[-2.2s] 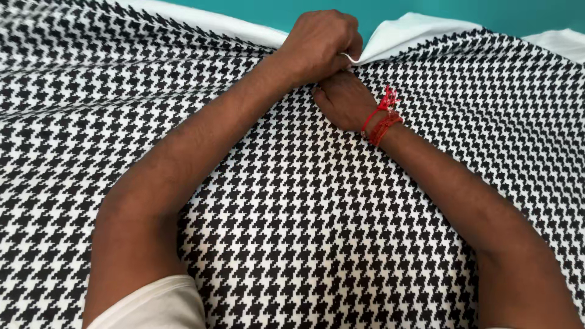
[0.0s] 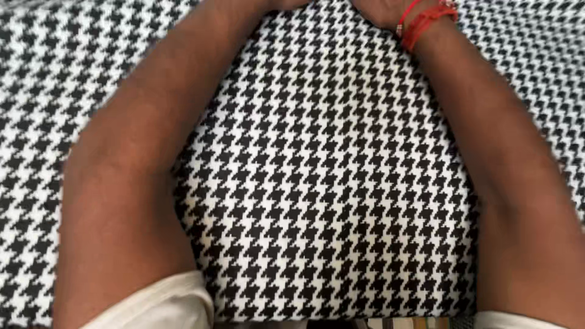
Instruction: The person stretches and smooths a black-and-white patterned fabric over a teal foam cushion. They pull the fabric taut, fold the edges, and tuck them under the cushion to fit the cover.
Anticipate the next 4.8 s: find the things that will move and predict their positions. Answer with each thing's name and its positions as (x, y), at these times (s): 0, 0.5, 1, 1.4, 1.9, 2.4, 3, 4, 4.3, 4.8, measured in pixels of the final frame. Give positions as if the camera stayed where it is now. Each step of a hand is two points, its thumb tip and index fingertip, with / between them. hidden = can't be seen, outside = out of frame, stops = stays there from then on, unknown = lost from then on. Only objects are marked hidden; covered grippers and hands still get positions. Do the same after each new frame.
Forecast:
black-and-white houndstooth fabric cover: hidden hidden (325, 154) (276, 236) (248, 238) (254, 222) (116, 222) outside outside outside

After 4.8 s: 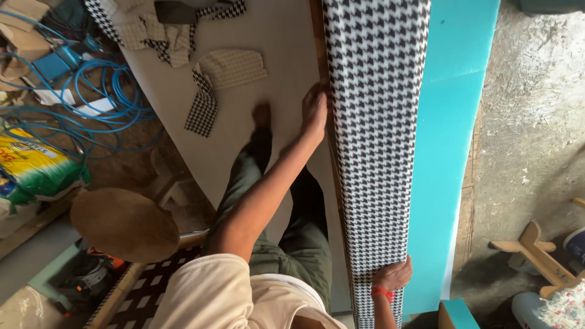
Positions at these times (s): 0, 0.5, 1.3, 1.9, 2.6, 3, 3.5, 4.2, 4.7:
black-and-white houndstooth fabric cover: (373, 155) (369, 55) (368, 35) (364, 34) (361, 36) (361, 32) (362, 40) (359, 47) (355, 50)
left hand: (324, 76)/(332, 69) outside (307, 3)/(309, 14) (301, 10)/(304, 14) (303, 5)/(307, 11) (299, 1)/(309, 7) (300, 9)/(308, 14) (307, 25)/(300, 34) (298, 56)/(298, 54)
right hand: (408, 255)/(416, 248) (393, 89)/(426, 83) (393, 88)/(424, 84) (389, 89)/(421, 86) (389, 91)/(420, 89) (390, 91)/(420, 90) (390, 99)/(421, 98) (388, 97)/(420, 96) (383, 91)/(414, 89)

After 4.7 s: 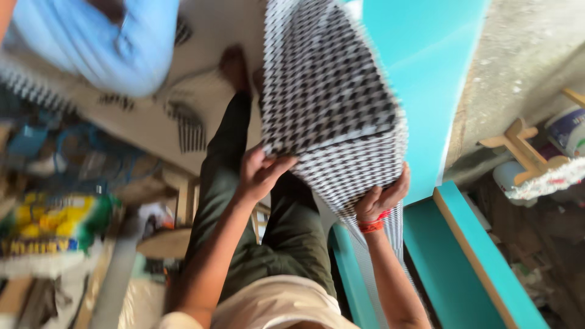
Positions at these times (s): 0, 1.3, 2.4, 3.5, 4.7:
black-and-white houndstooth fabric cover: (343, 137) (388, 102) (350, 121) (335, 124) (334, 130)
left hand: (290, 163)/(289, 155) (373, 132)/(385, 111) (242, 85)/(247, 76) (254, 157)/(254, 150) (282, 175)/(258, 181)
right hand: (376, 186)/(405, 165) (372, 135)/(385, 118) (386, 93)/(379, 87) (385, 139)/(404, 120) (400, 123)/(408, 135)

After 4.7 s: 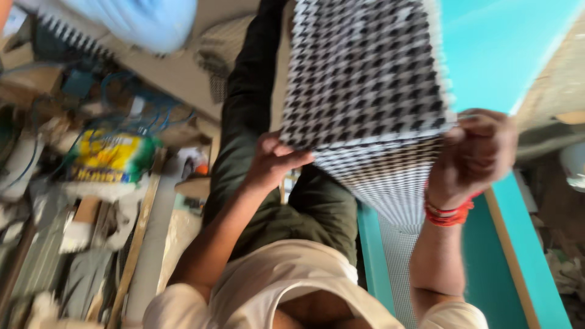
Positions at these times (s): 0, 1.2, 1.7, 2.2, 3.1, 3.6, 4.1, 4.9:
black-and-white houndstooth fabric cover: (370, 119) (399, 87) (388, 88) (380, 92) (361, 94) (356, 94) (348, 91) (357, 87)
left hand: (308, 158)/(283, 162) (274, 133)/(270, 110) (275, 79)/(275, 86) outside (278, 69)/(273, 71) (281, 86)/(278, 86) (262, 122)/(262, 120) (298, 130)/(302, 124)
right hand: (450, 124)/(458, 137) (403, 148)/(433, 96) (413, 52)/(428, 20) outside outside/(395, 29) outside/(408, 26) outside/(400, 23) (489, 73)/(455, 59)

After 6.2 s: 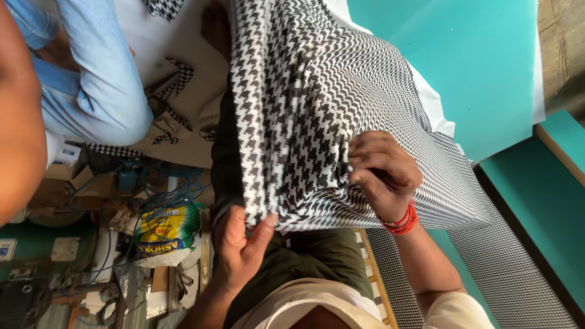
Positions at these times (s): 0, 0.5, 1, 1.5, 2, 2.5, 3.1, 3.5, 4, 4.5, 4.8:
black-and-white houndstooth fabric cover: (347, 119) (397, 95) (393, 108) (400, 109) (416, 110) (413, 113) (410, 119) (364, 121) (320, 92) (329, 160) (321, 165)
left hand: (271, 217)/(261, 217) (506, 166)/(512, 128) (347, 130)/(351, 124) (351, 130)/(348, 118) (350, 122)/(355, 116) (354, 156)/(340, 151) (342, 169)/(343, 167) (359, 250)/(326, 172) (309, 189)/(284, 158) (317, 179)/(279, 164) (296, 191)/(271, 171)
right hand: (350, 176)/(354, 167) (347, 174)/(348, 161) (355, 157)/(354, 142) (362, 144)/(358, 127) (384, 139)/(376, 118) (390, 133)/(377, 111) (396, 117)/(374, 112) (376, 113)/(350, 132) (312, 156)/(312, 149) (302, 143)/(293, 121) (300, 139)/(301, 128)

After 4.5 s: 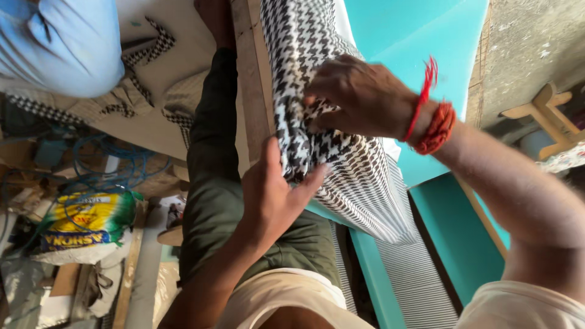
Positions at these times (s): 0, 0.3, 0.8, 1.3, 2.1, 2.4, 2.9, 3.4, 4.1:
black-and-white houndstooth fabric cover: (338, 146) (328, 150) (307, 141) (304, 131) (319, 124) (335, 127) (342, 126) (367, 137) (363, 135)
left hand: (325, 162)/(290, 141) (295, 175)/(274, 149) (259, 178)/(258, 182) (244, 164)/(247, 174) (235, 169)/(238, 153) (243, 71)/(230, 81) (288, 45)/(263, 23) (345, 100)/(325, 73) (323, 71)/(296, 66)
right hand: (311, 126)/(305, 102) (311, 121)/(313, 110) (310, 117)/(314, 102) (275, 213)/(277, 194) (257, 184)/(250, 173) (261, 186)/(241, 176) (252, 193)/(235, 181) (251, 193)/(233, 183) (249, 196)/(232, 185)

